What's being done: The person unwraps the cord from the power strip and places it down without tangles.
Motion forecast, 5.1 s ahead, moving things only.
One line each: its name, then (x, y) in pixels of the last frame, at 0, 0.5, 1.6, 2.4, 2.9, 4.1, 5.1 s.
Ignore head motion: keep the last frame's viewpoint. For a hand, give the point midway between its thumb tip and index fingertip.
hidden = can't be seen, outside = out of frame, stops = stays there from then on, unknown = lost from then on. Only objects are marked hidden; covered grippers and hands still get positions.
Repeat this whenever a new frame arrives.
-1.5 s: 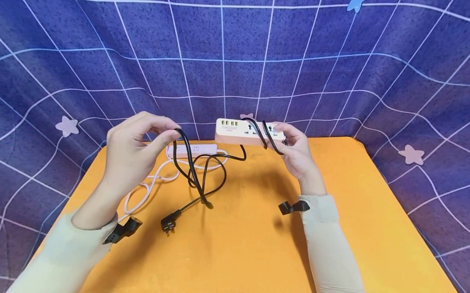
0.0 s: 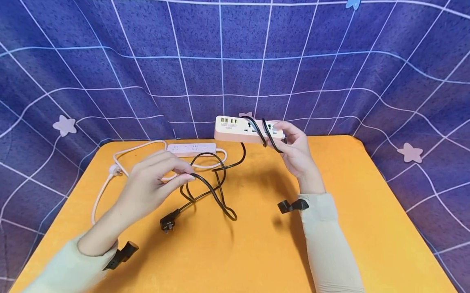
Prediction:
black power cord with plug: (210, 184) (214, 187) (217, 199) stops
left hand: (189, 175) (201, 192) (222, 243) (213, 257) (214, 256) (227, 176) (229, 178)

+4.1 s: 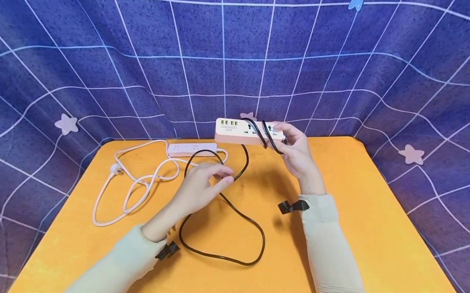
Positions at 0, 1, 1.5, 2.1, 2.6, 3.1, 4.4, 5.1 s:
black power cord with plug: (222, 199) (219, 198) (211, 199) (206, 194) (203, 190) (201, 187) (203, 187) (205, 191)
left hand: (229, 176) (230, 178) (223, 168) (212, 149) (207, 135) (199, 124) (200, 136) (208, 180)

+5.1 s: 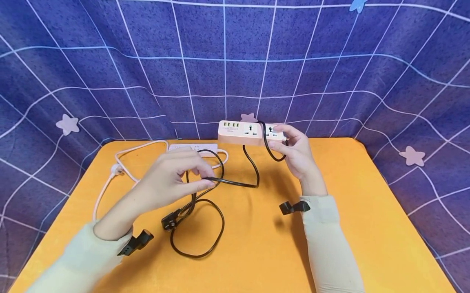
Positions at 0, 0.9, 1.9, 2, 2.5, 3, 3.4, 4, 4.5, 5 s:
black power cord with plug: (206, 192) (212, 207) (212, 206) (212, 204) (214, 200) stops
left hand: (209, 181) (222, 214) (212, 220) (210, 219) (211, 205) (219, 178) (228, 172) (233, 170) stops

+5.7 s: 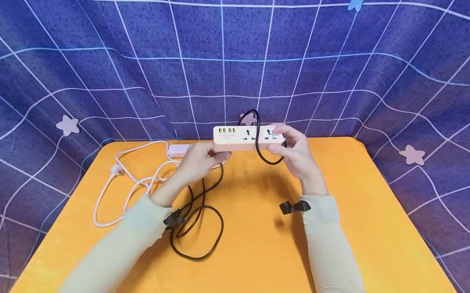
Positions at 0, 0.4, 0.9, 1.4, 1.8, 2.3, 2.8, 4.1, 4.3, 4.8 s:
pink and white power strip with USB ports: (248, 138) (247, 140) (249, 142) (255, 137) (258, 136) (263, 133) (264, 133) (292, 138) (293, 143) (292, 147)
black power cord with plug: (204, 191) (199, 187) (198, 177) (199, 172) (199, 173) (201, 176) (207, 181) (223, 194) (224, 197) (224, 201)
left hand: (224, 155) (216, 133) (217, 107) (221, 92) (225, 98) (228, 120) (230, 150) (270, 165) (266, 171) (262, 186)
right hand: (266, 142) (265, 144) (266, 145) (271, 141) (272, 140) (277, 138) (278, 137) (301, 138) (303, 142) (301, 146)

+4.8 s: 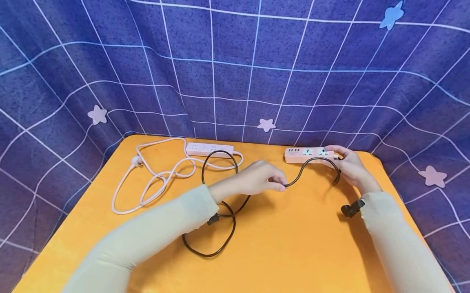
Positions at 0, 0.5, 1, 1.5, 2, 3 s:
black power cord with plug: (241, 202) (246, 210) (246, 212) (248, 218) (241, 213) (238, 213)
left hand: (280, 190) (288, 201) (288, 199) (301, 184) (282, 169) (246, 132)

